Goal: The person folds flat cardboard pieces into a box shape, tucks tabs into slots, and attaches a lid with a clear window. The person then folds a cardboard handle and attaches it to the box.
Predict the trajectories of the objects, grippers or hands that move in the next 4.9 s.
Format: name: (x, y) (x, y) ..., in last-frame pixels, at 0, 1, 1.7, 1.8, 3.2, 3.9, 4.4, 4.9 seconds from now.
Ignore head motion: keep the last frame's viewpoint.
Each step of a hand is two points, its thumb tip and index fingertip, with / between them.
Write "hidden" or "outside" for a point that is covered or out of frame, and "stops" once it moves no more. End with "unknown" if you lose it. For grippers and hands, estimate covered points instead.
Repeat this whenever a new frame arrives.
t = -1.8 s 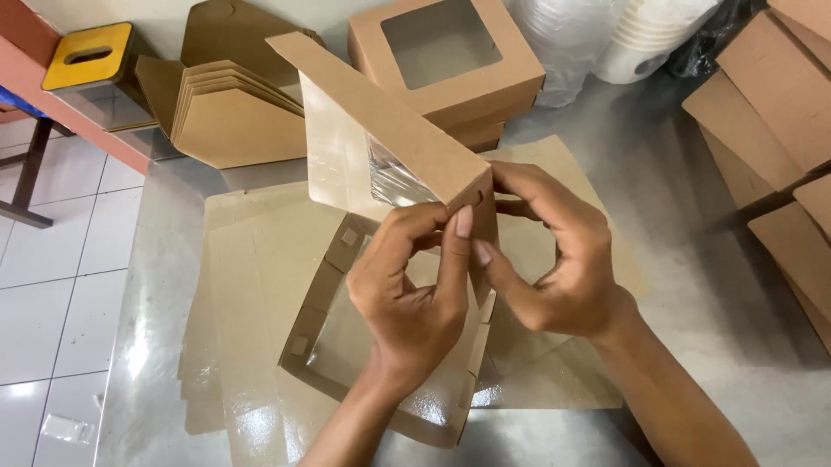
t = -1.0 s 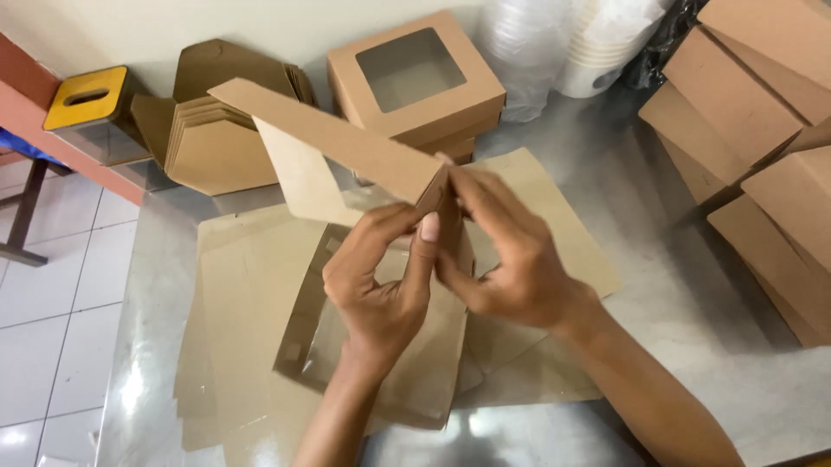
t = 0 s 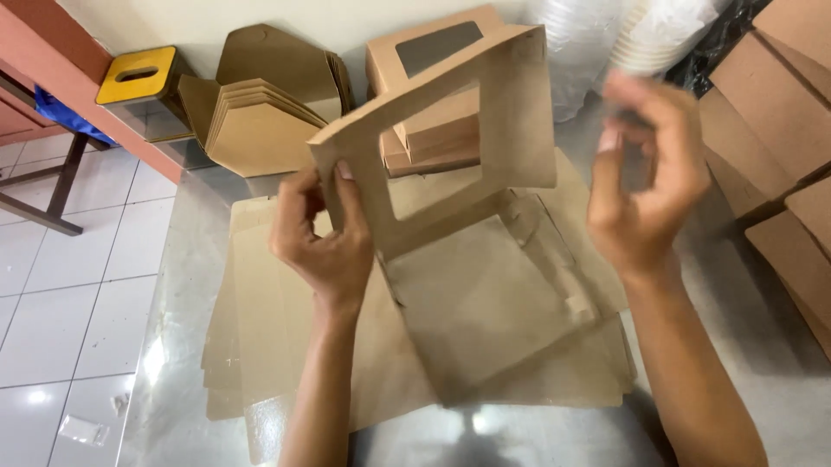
kraft cardboard box with window lid: (461, 214) (533, 226) (531, 226) (532, 226) (547, 233) (549, 226) (546, 231) (551, 226)
left hand: (339, 168)/(335, 178) (479, 223)/(473, 214) (470, 221)/(461, 205) (478, 225)/(469, 209) (475, 219)/(472, 210) (469, 214)/(467, 201) (472, 222)/(472, 209) (465, 219)/(465, 214)
right hand: (610, 133)/(610, 89) (520, 206)/(530, 193) (513, 193)/(531, 189) (506, 200)/(523, 195) (508, 223)/(507, 208) (510, 215)/(505, 200) (501, 217)/(515, 205) (497, 221)/(508, 216)

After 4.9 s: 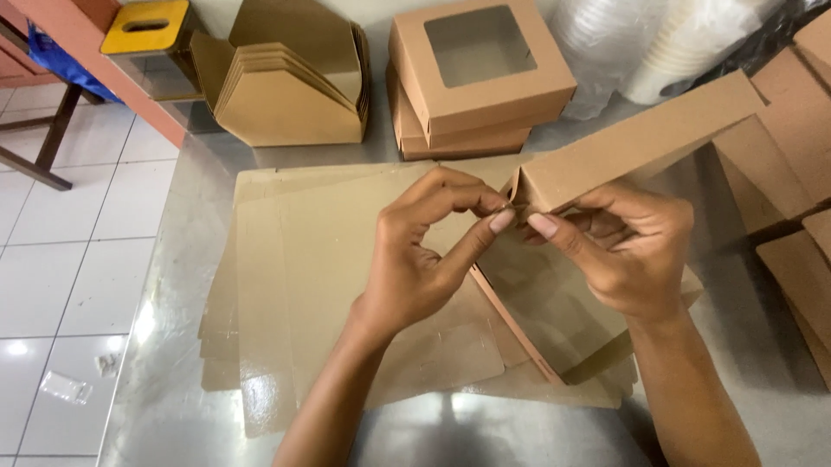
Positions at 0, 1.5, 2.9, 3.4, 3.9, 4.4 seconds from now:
kraft cardboard box with window lid: (591, 233) (606, 223) (489, 255) (485, 263) (499, 273) (491, 272)
left hand: (503, 219)/(503, 213) (517, 217)/(508, 212) (391, 148)/(377, 132) (381, 148)/(375, 129) (385, 153)/(369, 140) (380, 145)/(373, 144)
right hand: (530, 222)/(541, 218) (536, 213)/(524, 195) (625, 166)/(635, 131) (635, 150)/(643, 119) (442, 241)/(435, 220) (399, 138)/(399, 162)

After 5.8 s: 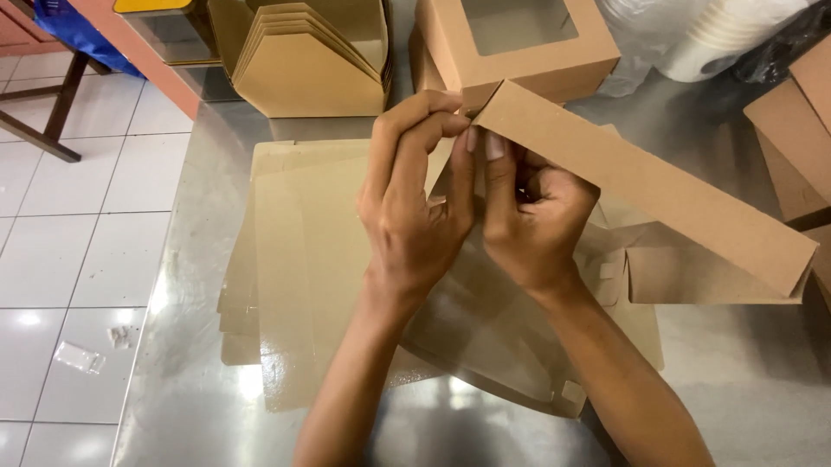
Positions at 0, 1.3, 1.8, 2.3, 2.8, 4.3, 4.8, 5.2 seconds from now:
kraft cardboard box with window lid: (565, 246) (600, 239) (520, 235) (507, 239) (500, 244) (536, 258) (537, 250) (485, 281)
left hand: (459, 126)/(462, 119) (497, 140)/(495, 125) (376, 127)/(374, 137) (412, 130)/(369, 55) (339, 146)/(401, 98) (441, 311)/(400, 244) (477, 239)/(470, 203) (442, 247)/(433, 235)
right hand: (491, 138)/(500, 196) (521, 140)/(525, 187) (691, 277)/(692, 225) (652, 202)/(655, 128) (625, 204)/(634, 156) (634, 323)/(647, 293) (622, 309)/(637, 284) (577, 348)/(582, 294)

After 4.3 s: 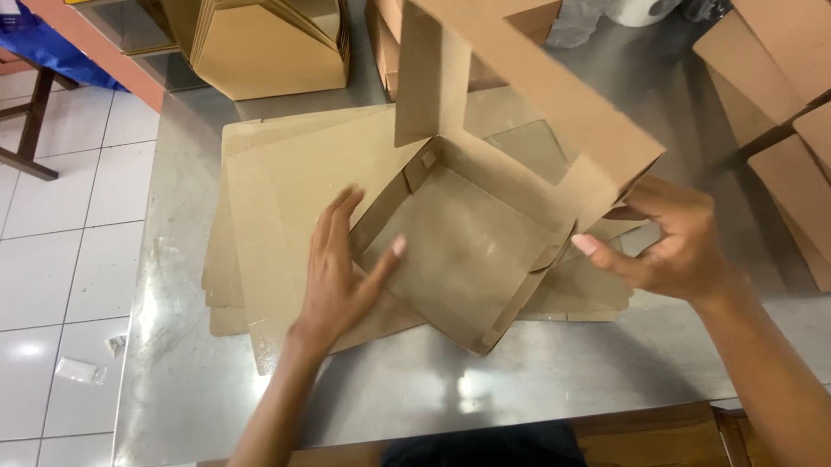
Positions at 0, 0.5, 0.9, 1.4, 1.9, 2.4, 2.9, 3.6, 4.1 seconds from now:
kraft cardboard box with window lid: (487, 188) (491, 184) (447, 221) (448, 227) (459, 228) (459, 221) (472, 216) (494, 190) (484, 182)
left hand: (404, 248)/(361, 192) (439, 187)/(429, 153) (408, 199)/(398, 188) (350, 250)/(311, 207) (490, 339)/(392, 270) (483, 335)/(411, 257) (467, 317)/(415, 259) (478, 300)/(460, 227) (443, 221)/(396, 171)
right hand: (578, 235)/(589, 207) (565, 221)/(578, 198) (535, 271)/(530, 215) (534, 274)/(536, 218) (545, 291)/(522, 245) (529, 294)/(507, 238) (527, 296)/(504, 251) (581, 201)/(565, 184) (555, 199)/(565, 163)

